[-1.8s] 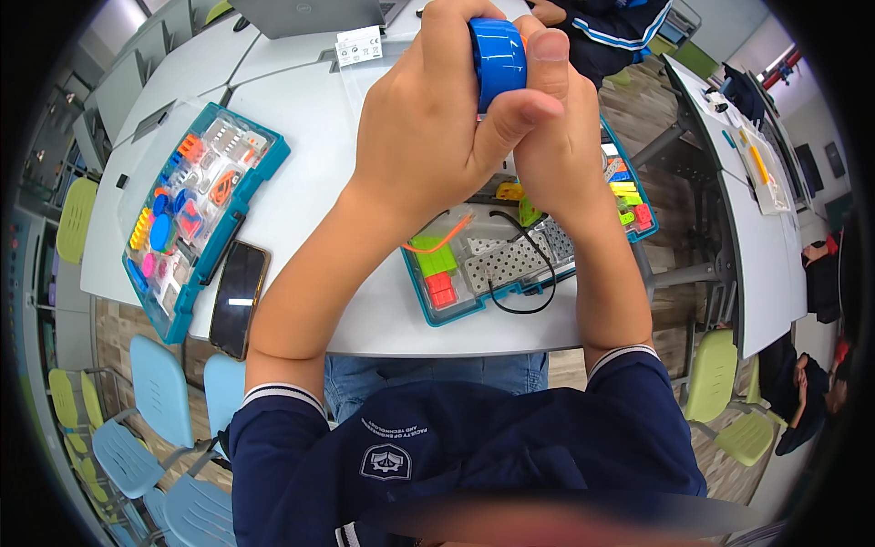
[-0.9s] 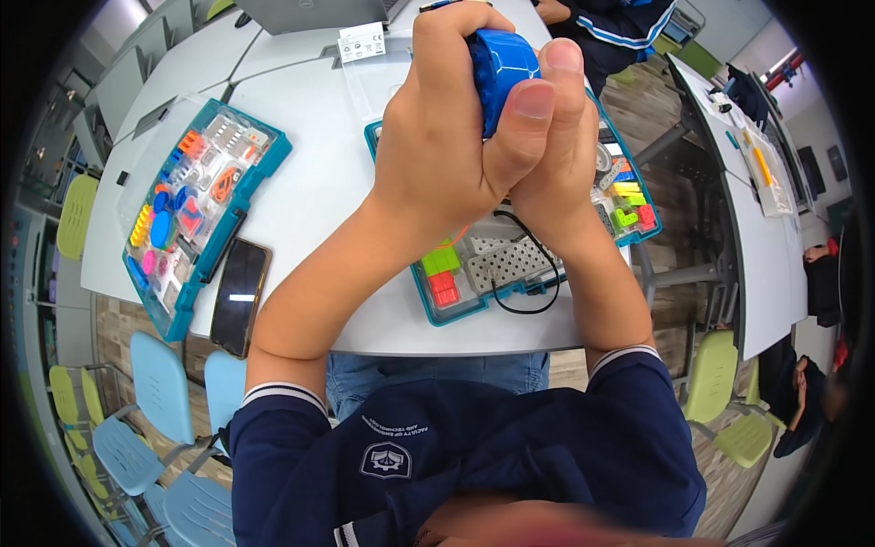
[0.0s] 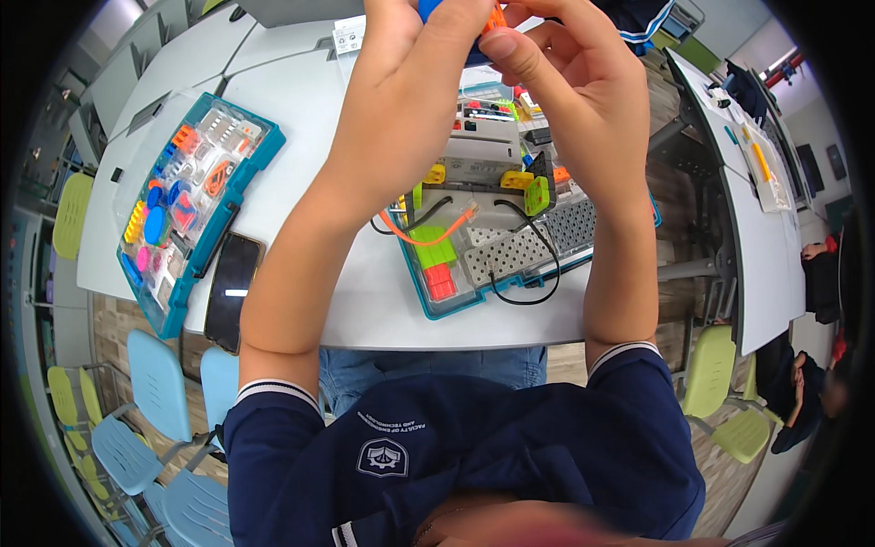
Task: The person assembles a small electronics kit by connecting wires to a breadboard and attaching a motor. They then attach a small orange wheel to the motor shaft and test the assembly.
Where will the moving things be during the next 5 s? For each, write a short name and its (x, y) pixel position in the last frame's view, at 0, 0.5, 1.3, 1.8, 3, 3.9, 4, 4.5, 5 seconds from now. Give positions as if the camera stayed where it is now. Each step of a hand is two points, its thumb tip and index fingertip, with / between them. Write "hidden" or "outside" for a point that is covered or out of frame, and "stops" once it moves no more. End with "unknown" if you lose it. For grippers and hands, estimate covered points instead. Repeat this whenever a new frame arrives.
blue wheel with orange pulley disc: (462, 14) (447, 11) (494, 18) (488, 23) (484, 25) stops
left hand: outside (455, 2)/outside (471, 8)/outside (472, 34)/outside (445, 18)/(433, 7) (439, 19)/(427, 14) (441, 21)/(430, 16) (443, 17)/(430, 10) (445, 31)/(440, 22)
right hand: (480, 37)/outside (472, 55)/(467, 3) (487, 12)/outside (520, 13)/outside (505, 23)/(511, 15) (498, 22)/(508, 17) (500, 29)/(509, 27) (497, 29)/(506, 27) (504, 50)/(511, 58)

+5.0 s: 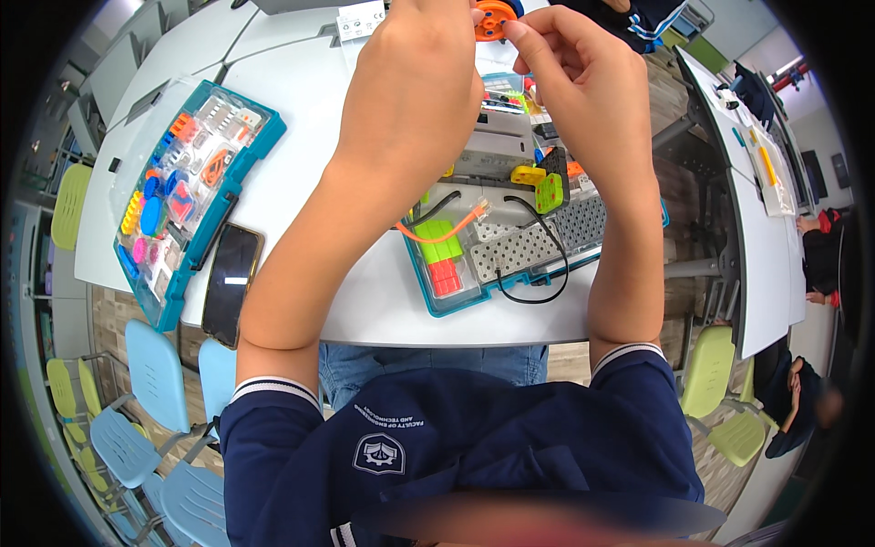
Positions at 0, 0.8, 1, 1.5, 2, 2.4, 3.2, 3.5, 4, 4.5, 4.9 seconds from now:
blue wheel with orange pulley disc: (495, 16) (482, 15) (485, 12) outside (488, 9) (482, 0) (514, 10) (507, 7) (505, 11) (510, 8) (515, 12)
left hand: (456, 18)/(452, 7) (454, 17)/(439, 8) (451, 11)/(436, 4) outside outside outside (479, 5)/(455, 1) (488, 16)/(462, 7) (489, 22)/(466, 13) (485, 8)/outside (486, 10)/outside
right hand: (518, 40)/(524, 49) (503, 44)/(519, 51) (566, 44)/(568, 44) unknown

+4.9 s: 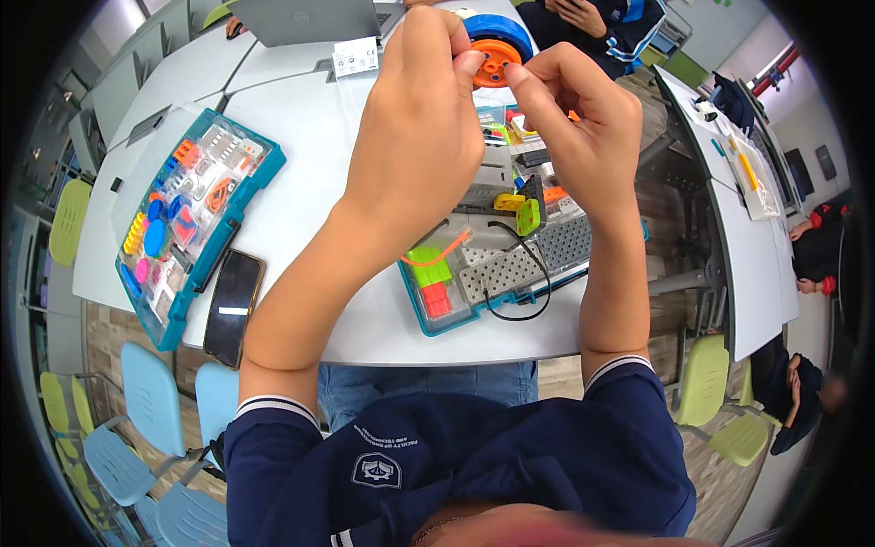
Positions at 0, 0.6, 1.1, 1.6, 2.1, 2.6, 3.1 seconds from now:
blue wheel with orange pulley disc: (494, 55) (492, 55) (494, 72) (496, 70) (492, 80) (484, 73) (485, 77)
left hand: (469, 54)/(453, 43) (466, 51)/(450, 41) (512, 90)/(504, 35) (497, 85)/(500, 42) (496, 120)/(518, 55) (502, 111)/(512, 50) (500, 108)/(506, 58)
right hand: (507, 72)/(522, 87) (506, 74)/(518, 88) (524, 81)/(531, 95) (519, 83)/(531, 93) (517, 87)/(529, 90) (514, 91)/(525, 95) (511, 93)/(524, 96)

